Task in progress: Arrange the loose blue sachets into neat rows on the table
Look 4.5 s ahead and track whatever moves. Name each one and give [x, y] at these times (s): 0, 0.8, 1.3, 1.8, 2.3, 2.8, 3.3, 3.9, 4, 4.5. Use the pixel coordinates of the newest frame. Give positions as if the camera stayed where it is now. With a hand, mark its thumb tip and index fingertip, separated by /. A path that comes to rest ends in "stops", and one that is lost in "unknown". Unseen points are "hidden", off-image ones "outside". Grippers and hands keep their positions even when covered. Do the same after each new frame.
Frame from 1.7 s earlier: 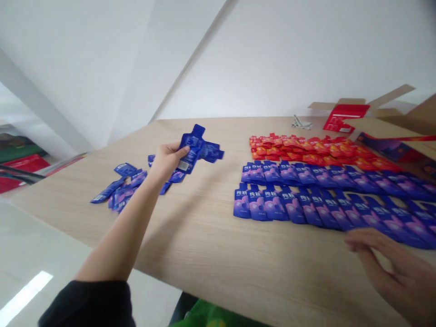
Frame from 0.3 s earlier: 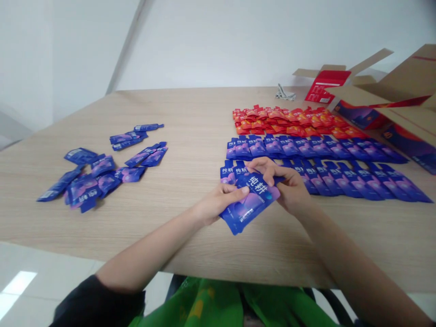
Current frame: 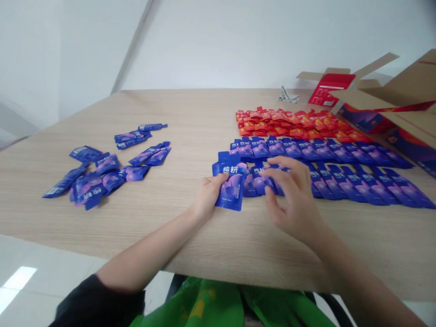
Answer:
blue sachet: [231, 185] [301, 201] outside outside outside [434, 185] [432, 190] stops
blue sachet: [221, 173] [295, 213] [413, 231] [351, 227] [350, 228] [349, 228] [359, 210] [300, 181] [294, 176] [235, 180]
left hand: [235, 174]/[234, 188] [311, 200]/[289, 219] [434, 231]/[422, 229] [363, 225]/[351, 224] [362, 227]/[353, 231] [357, 225]/[355, 233] [356, 205]/[353, 200] [256, 185]/[270, 182] [233, 182]/[244, 176] [225, 191]/[232, 183]
right hand: [266, 190]/[253, 177] [300, 238]/[305, 199] outside outside outside outside/[430, 185] outside [313, 192]/[310, 183] [303, 188]/[300, 174] [244, 187]/[230, 184]

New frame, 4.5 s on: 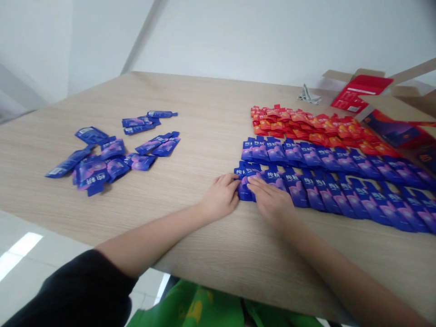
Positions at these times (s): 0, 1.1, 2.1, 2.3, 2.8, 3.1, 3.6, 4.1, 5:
small stack of blue sachets: [159, 144] [166, 144] [287, 213] [289, 211] [284, 205] [294, 211] [296, 180] [280, 183] [268, 186]
left hand: [236, 194]/[244, 185] [177, 150]/[167, 144] [297, 216]/[293, 202] [293, 215]/[304, 221] [296, 233]/[296, 221] [306, 243]/[302, 220] [270, 194]/[269, 190] [244, 159]/[242, 152] [254, 186]/[254, 168]
right hand: [259, 193]/[243, 187] [270, 209]/[261, 210] [297, 193]/[290, 184] [299, 190]/[295, 201] [303, 188]/[293, 178] [295, 204]/[292, 180] [297, 169]/[293, 161] [279, 171]/[280, 168] [261, 201]/[266, 176]

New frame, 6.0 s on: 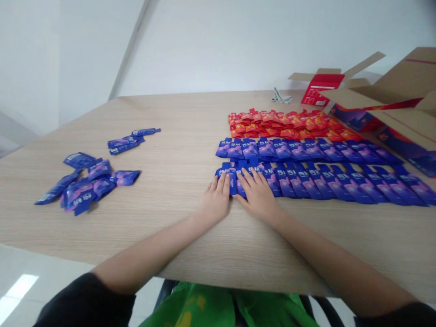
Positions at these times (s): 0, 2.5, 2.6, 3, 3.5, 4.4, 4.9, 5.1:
blue sachet: [144, 132] [148, 133] [152, 121] [257, 172] [291, 180] [274, 183] stops
small stack of blue sachets: [125, 142] [125, 142] [125, 142] [125, 142] [125, 142] [125, 142] [107, 140] [102, 131]
left hand: [229, 195]/[228, 176] [154, 138]/[152, 137] [155, 130]/[157, 132] [252, 171]/[246, 179] [265, 187]/[271, 196] [125, 154]/[117, 137] [128, 158]/[130, 153] [130, 152]/[130, 149]
right hand: [235, 194]/[237, 175] [272, 187]/[271, 182] [273, 187]/[272, 182] [266, 197]/[265, 177] [306, 189]/[296, 181] unknown

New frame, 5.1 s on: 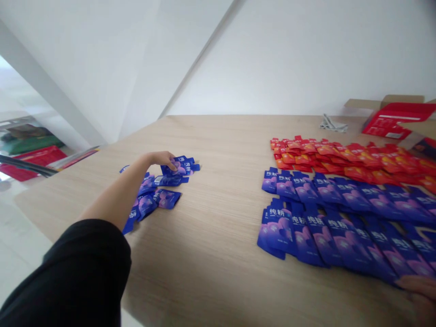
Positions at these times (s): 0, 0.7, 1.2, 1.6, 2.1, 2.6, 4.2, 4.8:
small stack of blue sachets: [179, 166] [382, 274] outside [415, 246] [414, 253] [414, 254] [402, 261] hidden
blue sachet: [170, 181] [170, 181] [170, 181] [170, 181] [170, 181] [170, 181] [177, 161] outside
left hand: [177, 171]/[176, 167] [410, 313]/[381, 267] outside [325, 245]/[331, 243] [392, 281]/[399, 259] [387, 286]/[392, 260] [172, 169]/[172, 170] outside

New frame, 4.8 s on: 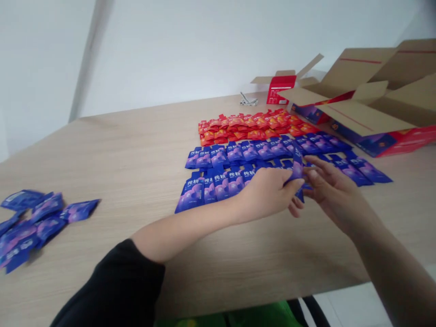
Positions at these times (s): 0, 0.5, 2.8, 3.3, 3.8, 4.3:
blue sachet: [297, 171] [320, 172] hidden hidden hidden hidden
blue sachet: [80, 211] [80, 211] [95, 233] [111, 228] [118, 214] [247, 214]
left hand: [304, 186]/[296, 199] [297, 187]/[299, 183] [143, 244]/[146, 216] [82, 230]/[101, 208] [94, 225]/[103, 222] [232, 203]/[218, 193]
right hand: [306, 172]/[303, 161] [312, 168]/[315, 153] unknown

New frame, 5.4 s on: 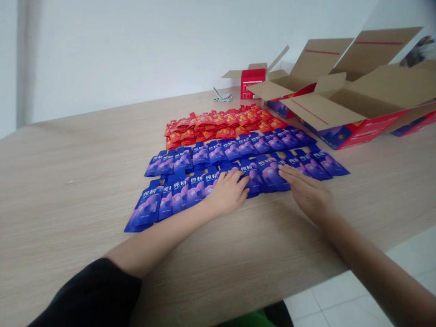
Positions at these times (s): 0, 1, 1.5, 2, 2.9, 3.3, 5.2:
blue sachet: outside outside [2, 228] [54, 202] [303, 166] [298, 165] hidden
left hand: [249, 190]/[252, 179] outside unknown

